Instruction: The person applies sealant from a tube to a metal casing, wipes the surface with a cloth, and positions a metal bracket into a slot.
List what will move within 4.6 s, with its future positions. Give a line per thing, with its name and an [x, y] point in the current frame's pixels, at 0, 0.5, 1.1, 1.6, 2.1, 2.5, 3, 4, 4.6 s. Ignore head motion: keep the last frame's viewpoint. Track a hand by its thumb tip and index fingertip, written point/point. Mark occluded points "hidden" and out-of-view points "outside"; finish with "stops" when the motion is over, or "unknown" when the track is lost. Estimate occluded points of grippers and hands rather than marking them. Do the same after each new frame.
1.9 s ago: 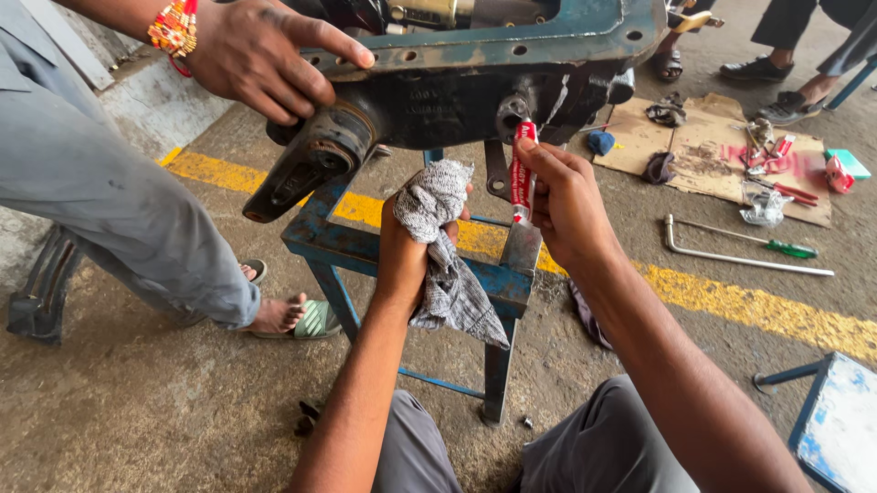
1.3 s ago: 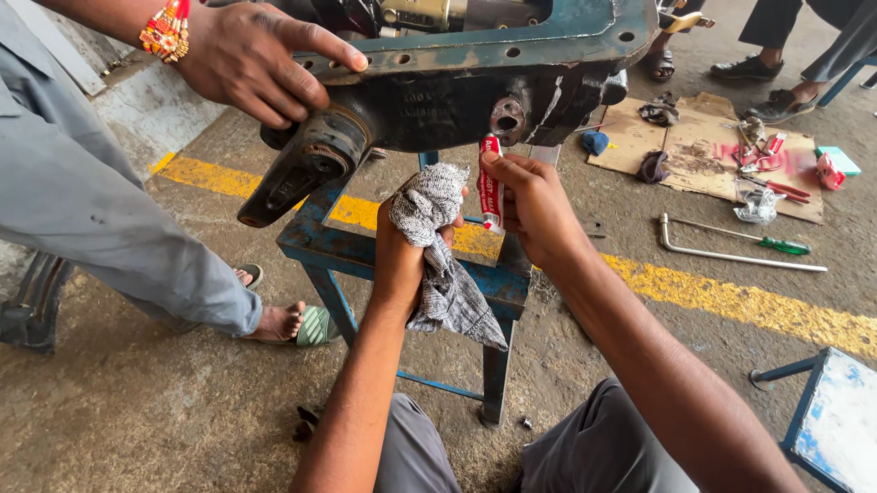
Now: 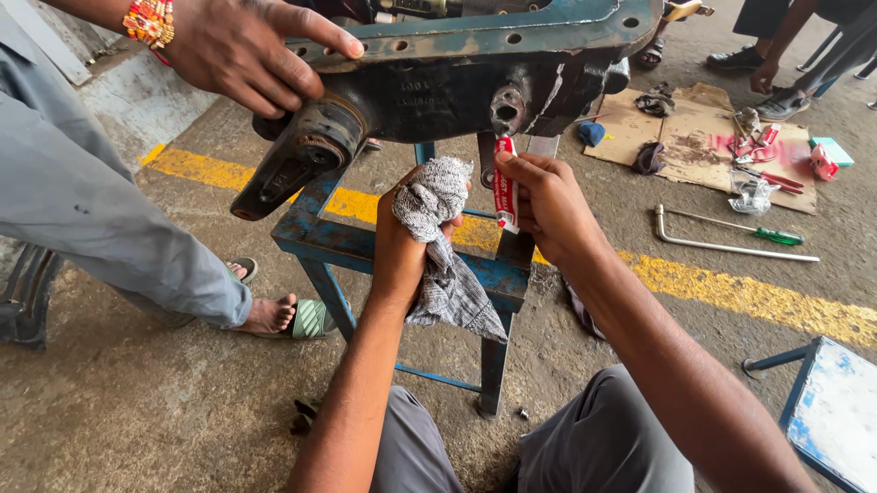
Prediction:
red and white sealant tube: [506, 185] [498, 184] [509, 183] [522, 176] [428, 203] [418, 218] [456, 237] [461, 237] [464, 246]
left hand: [443, 191]/[462, 185] [442, 194]/[462, 187] [441, 195]/[459, 186] [438, 191]/[455, 184] [397, 182]/[417, 160] [396, 186]/[414, 177] [436, 196]/[451, 179] [442, 197]/[454, 182] [446, 199]/[451, 190]
right hand: [503, 153]/[503, 174] [496, 157]/[483, 171] [507, 160]/[505, 179] [525, 150]/[514, 171] [422, 220]/[436, 217] [455, 224]/[460, 207] [517, 239]/[504, 239] [486, 222]/[508, 222] [483, 247]/[513, 244]

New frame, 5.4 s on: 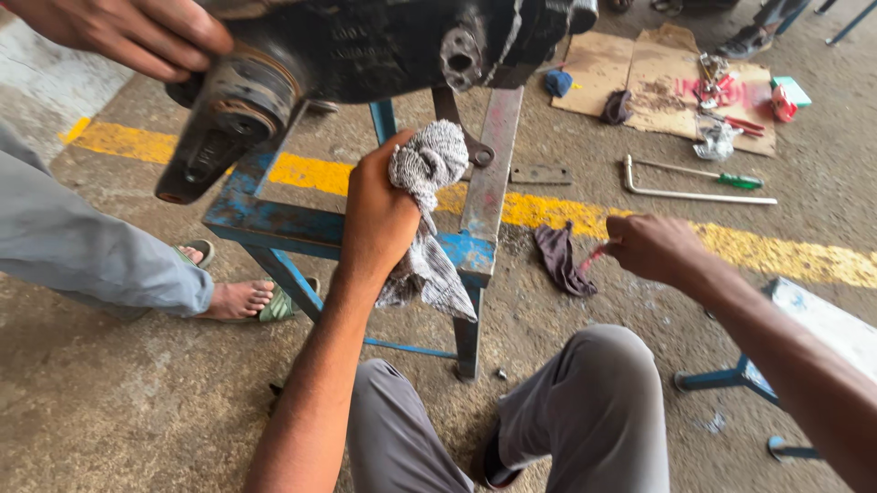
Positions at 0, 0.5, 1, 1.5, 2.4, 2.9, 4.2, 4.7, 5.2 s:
red and white sealant tube: [592, 259] [528, 298] stops
grey checked rag: [429, 271] [418, 260] [415, 263] [411, 262] [418, 254] stops
left hand: [421, 165]/[434, 140] [395, 133]/[413, 147] [391, 138]/[407, 162] [392, 139]/[413, 147] [403, 130]/[420, 144] stops
right hand: [596, 245]/[613, 238] [526, 151]/[497, 106] [507, 142]/[485, 78] [516, 143]/[486, 89] [525, 155]/[486, 104] [522, 168]/[490, 112] [512, 171]/[471, 123] [511, 160]/[465, 112] [530, 155]/[487, 116]

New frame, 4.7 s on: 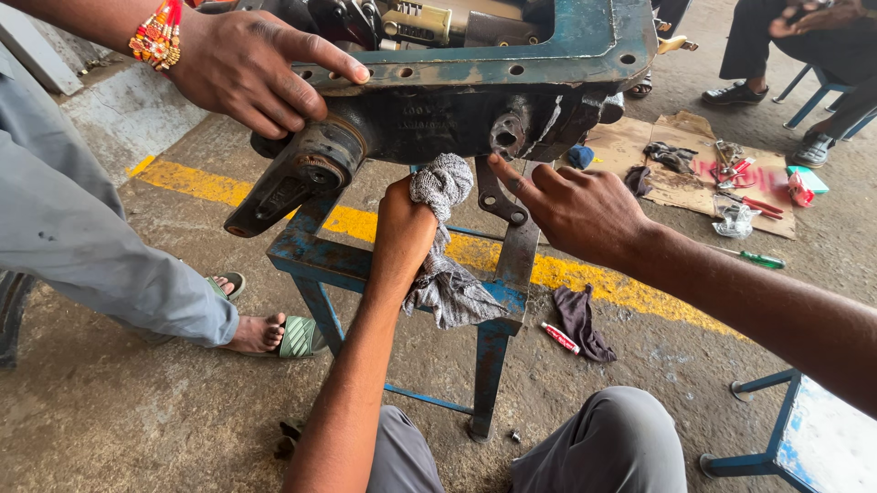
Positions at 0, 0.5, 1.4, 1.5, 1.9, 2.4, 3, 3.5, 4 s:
right hand: [538, 204]/[498, 160] [556, 201]/[517, 164] [534, 191]/[512, 149] [520, 187]/[500, 140] [523, 171]/[503, 112] [517, 175]/[490, 126] [531, 155]/[525, 89] [528, 174]/[517, 123] [516, 185]/[491, 133]

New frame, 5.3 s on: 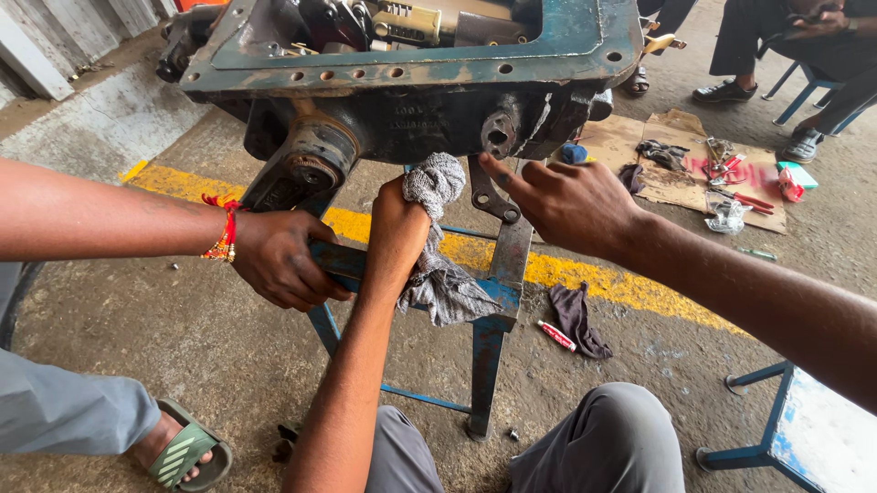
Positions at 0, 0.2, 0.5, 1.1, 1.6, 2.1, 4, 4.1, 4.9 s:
grey checked rag: [444, 286] [443, 286] [444, 288] [443, 288] [443, 287] [443, 287] hidden [437, 324] [458, 310]
right hand: [520, 197]/[489, 154] [530, 200]/[499, 159] [533, 190]/[495, 154] [537, 205]/[508, 159] [533, 204]/[509, 158] [545, 184]/[524, 136] [545, 411]/[545, 394] [536, 418]/[537, 403] [471, 379]/[471, 369]

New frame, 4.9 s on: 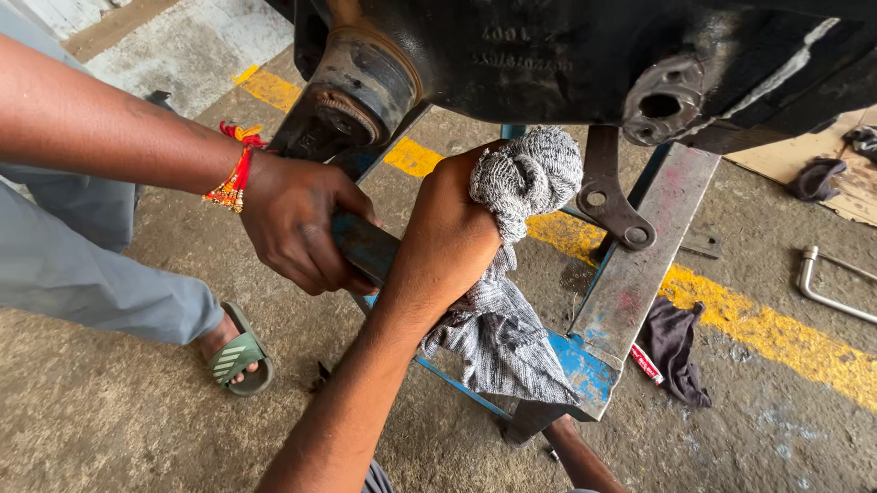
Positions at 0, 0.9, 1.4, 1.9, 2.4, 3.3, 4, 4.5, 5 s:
grey checked rag: [500, 340] [516, 310] [523, 306] [518, 317] [509, 313] [483, 223] [529, 208] [520, 258] [495, 289]
small oval metal plate: hidden [787, 370] [769, 336] [666, 341] [530, 266] hidden [552, 164] [489, 237] [394, 202]
left hand: [521, 178]/[538, 172] [557, 169]/[583, 172] [565, 165]/[577, 191] [573, 193]/[595, 187] [530, 162]/[531, 99] [433, 128]/[419, 86] [413, 117]/[428, 85] [466, 109]/[460, 70] [337, 94]/[358, 85]
right hand: [512, 363]/[515, 353] [802, 395]/[866, 366] outside [688, 364]/[836, 223] [522, 295]/[621, 154] [478, 237]/[493, 146] [575, 217]/[606, 139] [555, 257]/[579, 165] [496, 336]/[541, 211]

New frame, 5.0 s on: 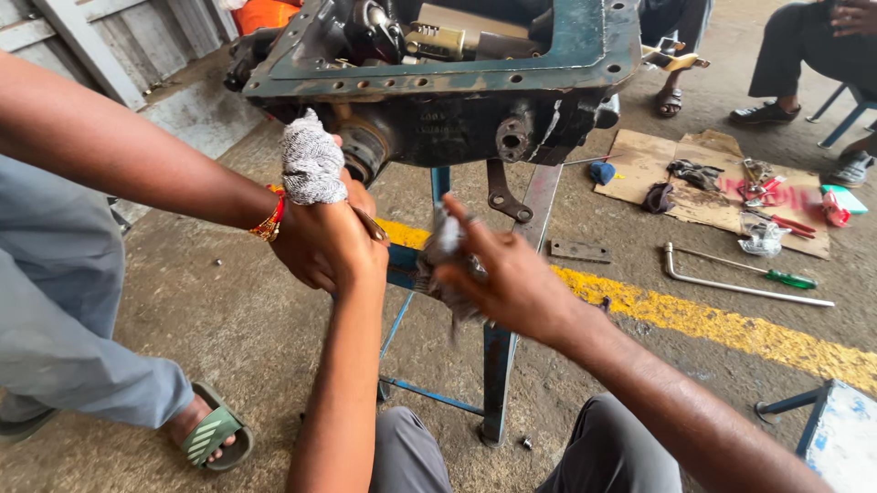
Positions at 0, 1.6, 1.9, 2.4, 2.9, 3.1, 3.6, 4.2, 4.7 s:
grey checked rag: [447, 267] [474, 412] stops
small oval metal plate: [370, 223] [584, 381] [562, 397] [605, 368] [690, 296] [706, 287] [701, 264] [607, 116] [557, 93]
small dark metal plug: [526, 442] hidden hidden [631, 315] [718, 299] [724, 287] [714, 254] [651, 85] hidden
left hand: [326, 161]/[337, 155] [568, 418]/[586, 388] [544, 427]/[561, 399] [586, 412]/[604, 366] [666, 363]/[695, 303] [695, 359]/[718, 294] [678, 344]/[725, 282] [574, 192]/[595, 163] [541, 152]/[563, 122]
right hand: [449, 269]/[457, 194] [564, 384]/[562, 385] [558, 423]/[548, 403] [643, 318]/[634, 309] [714, 325]/[716, 292] [712, 308]/[723, 275] [712, 274]/[700, 245] [624, 107]/[632, 95] [568, 84]/[574, 65]

